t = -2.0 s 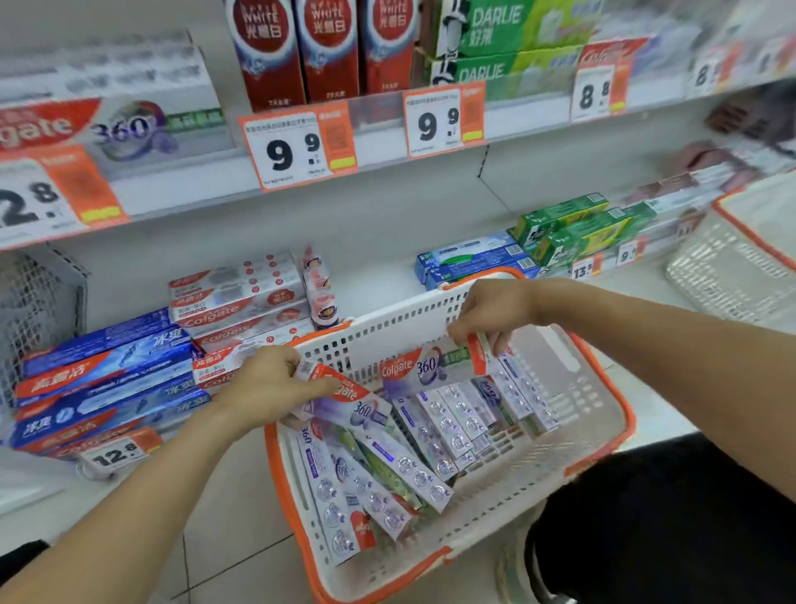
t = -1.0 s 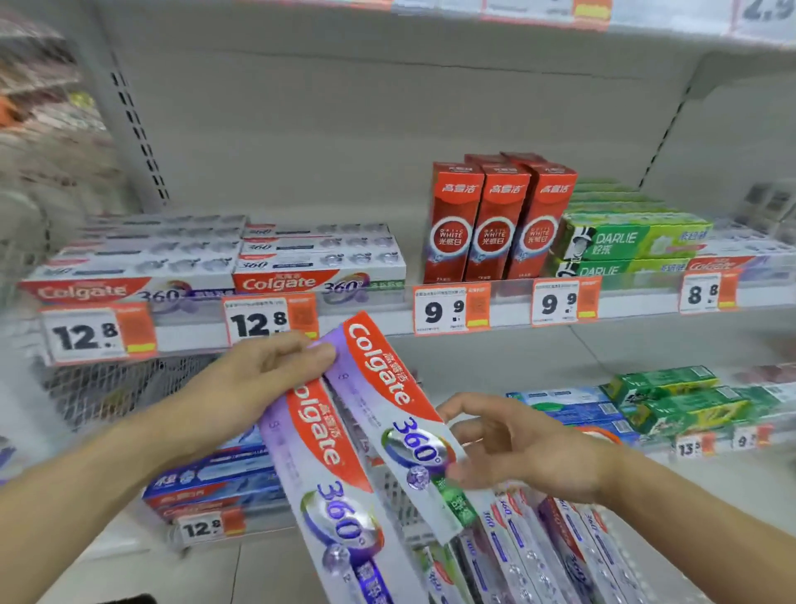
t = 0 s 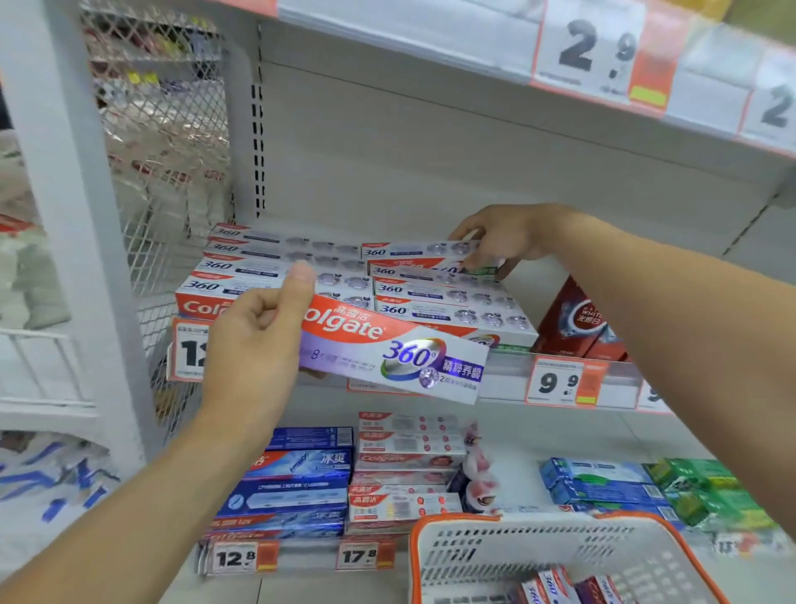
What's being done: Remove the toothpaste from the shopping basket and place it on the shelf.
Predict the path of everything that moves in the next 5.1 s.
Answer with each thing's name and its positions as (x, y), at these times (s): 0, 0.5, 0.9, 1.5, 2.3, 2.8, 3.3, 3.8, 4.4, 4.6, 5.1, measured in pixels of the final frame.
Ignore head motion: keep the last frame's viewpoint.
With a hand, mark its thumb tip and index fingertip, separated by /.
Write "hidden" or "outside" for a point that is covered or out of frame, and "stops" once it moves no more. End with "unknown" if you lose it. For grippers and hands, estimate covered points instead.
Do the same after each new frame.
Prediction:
Colgate 360 toothpaste box, green label: (429, 255) (411, 247) stops
Colgate 360 toothpaste box, purple label: (386, 350) (375, 309) (371, 214) (285, 220) (331, 238) stops
left hand: (303, 267)/(318, 305) (274, 230)/(297, 285) (280, 239)/(232, 212) (288, 247)/(267, 234) (313, 207)/(295, 196) outside outside outside outside/(484, 601) outside outside
right hand: (465, 268)/(448, 247) (410, 276)/(392, 276) (405, 222)/(404, 203) (320, 231)/(316, 214) (370, 225)/(365, 220) outside outside outside outside outside outside

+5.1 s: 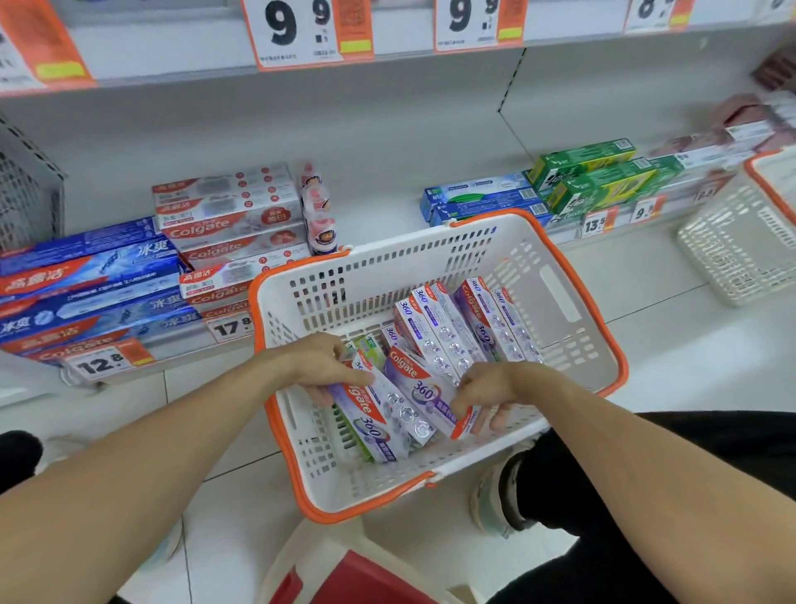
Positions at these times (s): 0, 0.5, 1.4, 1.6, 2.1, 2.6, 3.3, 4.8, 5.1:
Colgate 360 toothpaste box, purple label: (429, 390) (400, 345) outside outside outside outside outside stops
Colgate 360 toothpaste box, purple label: (369, 417) (359, 396) outside outside outside outside outside outside outside
left hand: (377, 378)/(342, 374) (357, 358)/(356, 338) outside unknown
right hand: (456, 420)/(456, 417) (441, 374)/(431, 353) outside outside outside outside outside outside (266, 168)/(258, 174)

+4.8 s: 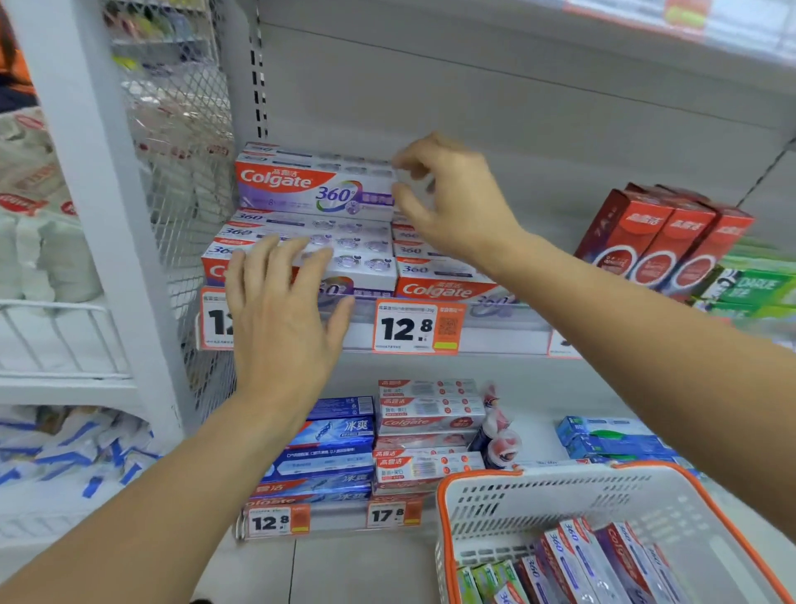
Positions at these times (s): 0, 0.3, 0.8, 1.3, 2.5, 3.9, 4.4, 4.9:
Colgate 360 toothpaste box, green label: hidden outside outside outside (623, 598) (496, 393) (444, 374) (455, 332)
Colgate 360 toothpaste box, purple label: (570, 567) (570, 567) (570, 567) (570, 567) (627, 532) (444, 209) (307, 196) (304, 196)
left hand: (346, 294)/(326, 251) (534, 408)/(526, 410) outside/(535, 597) outside/(502, 596) (601, 545)/(549, 523) (416, 314)/(423, 353) (371, 300)/(386, 336) (372, 264)/(389, 296)
right hand: (400, 184)/(396, 165) (585, 440)/(578, 442) outside outside (675, 551)/(643, 540) (494, 200)/(494, 178) (336, 188)/(334, 172) (394, 224)/(391, 225)

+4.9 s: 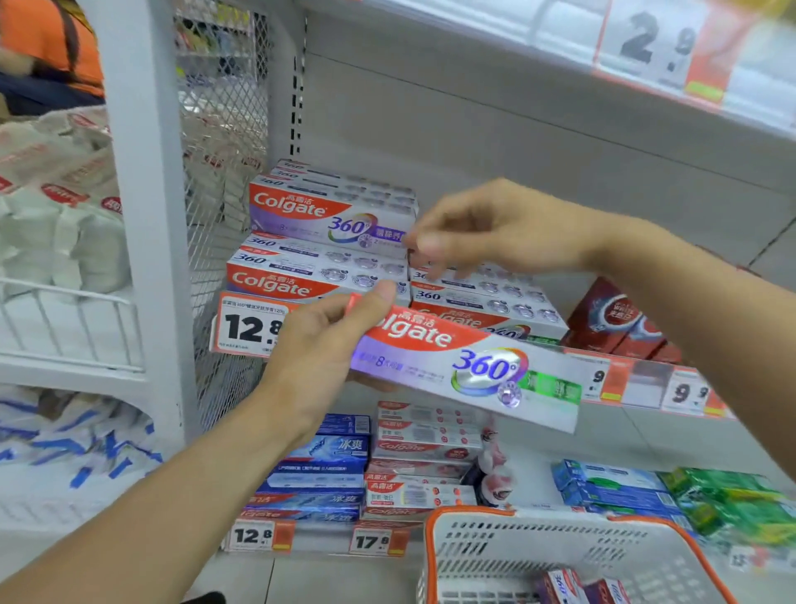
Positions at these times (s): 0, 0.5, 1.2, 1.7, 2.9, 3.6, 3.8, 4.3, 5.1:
Colgate 360 toothpaste box, green label: (466, 364) (498, 229) (467, 236) (501, 246) stops
Colgate 360 toothpaste box, purple label: hidden hidden hidden hidden outside outside outside (568, 569) (641, 603)
Colgate 360 toothpaste box, purple label: outside outside outside outside outside outside outside outside (698, 547)
left hand: (392, 289)/(403, 321) (414, 276)/(390, 244) (432, 321)/(413, 283) (553, 348)/(545, 350) outside outside outside (584, 569)/(560, 540) (671, 514)/(625, 512)
right hand: (417, 253)/(412, 253) (523, 234)/(517, 205) (482, 236)/(475, 210) (604, 375)/(607, 379) outside outside outside outside/(724, 602) outside/(664, 546)

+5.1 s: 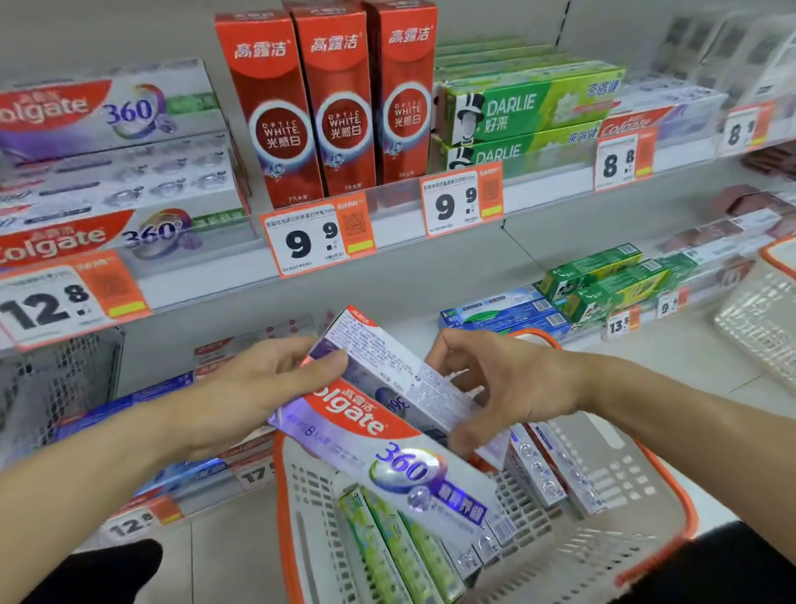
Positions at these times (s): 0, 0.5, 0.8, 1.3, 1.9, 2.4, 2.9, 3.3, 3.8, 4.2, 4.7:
Colgate 360 toothpaste box, purple label: (388, 458) (378, 452) (374, 439) (350, 437) (127, 359) (19, 357) outside outside outside outside outside
Colgate 360 toothpaste box, purple label: (410, 386) (429, 391) (423, 376) (372, 360) outside outside outside outside stops
left hand: (347, 373)/(365, 374) (359, 372)/(362, 383) (353, 375)/(359, 382) (306, 367)/(330, 372) outside/(6, 326) outside outside outside outside outside outside
right hand: (458, 447)/(432, 383) (426, 450)/(412, 394) (430, 389)/(401, 370) (414, 393)/(384, 344) (89, 211)/(44, 156) outside outside outside outside outside outside

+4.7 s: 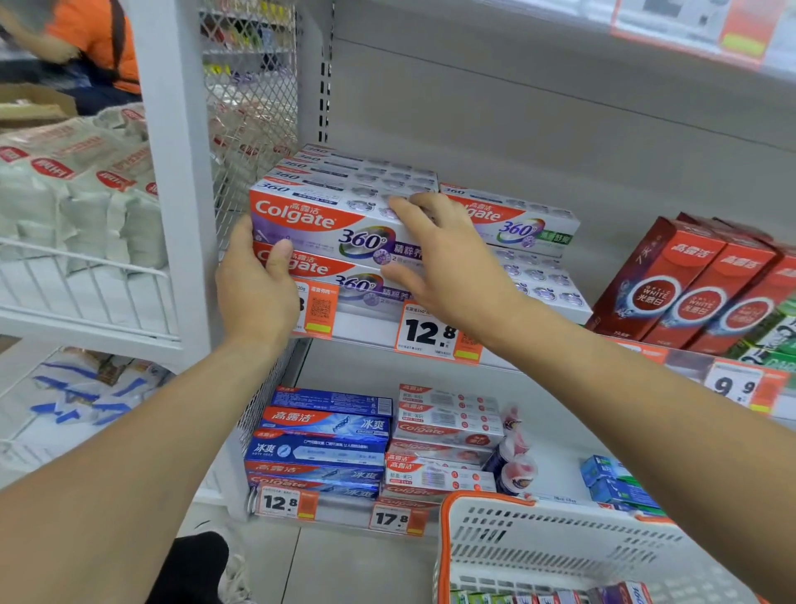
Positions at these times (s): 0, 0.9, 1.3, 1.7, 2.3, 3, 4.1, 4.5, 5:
Colgate 360 toothpaste box, purple label: (338, 224) (365, 230) hidden hidden hidden hidden hidden hidden hidden
left hand: (281, 242)/(270, 222) outside/(517, 597) outside/(496, 583) outside/(497, 583) outside/(521, 575) outside/(529, 566) (519, 579)/(500, 595) (514, 592)/outside (520, 602)/outside
right hand: (384, 264)/(396, 193) (544, 578)/(538, 571) outside outside outside outside outside outside outside

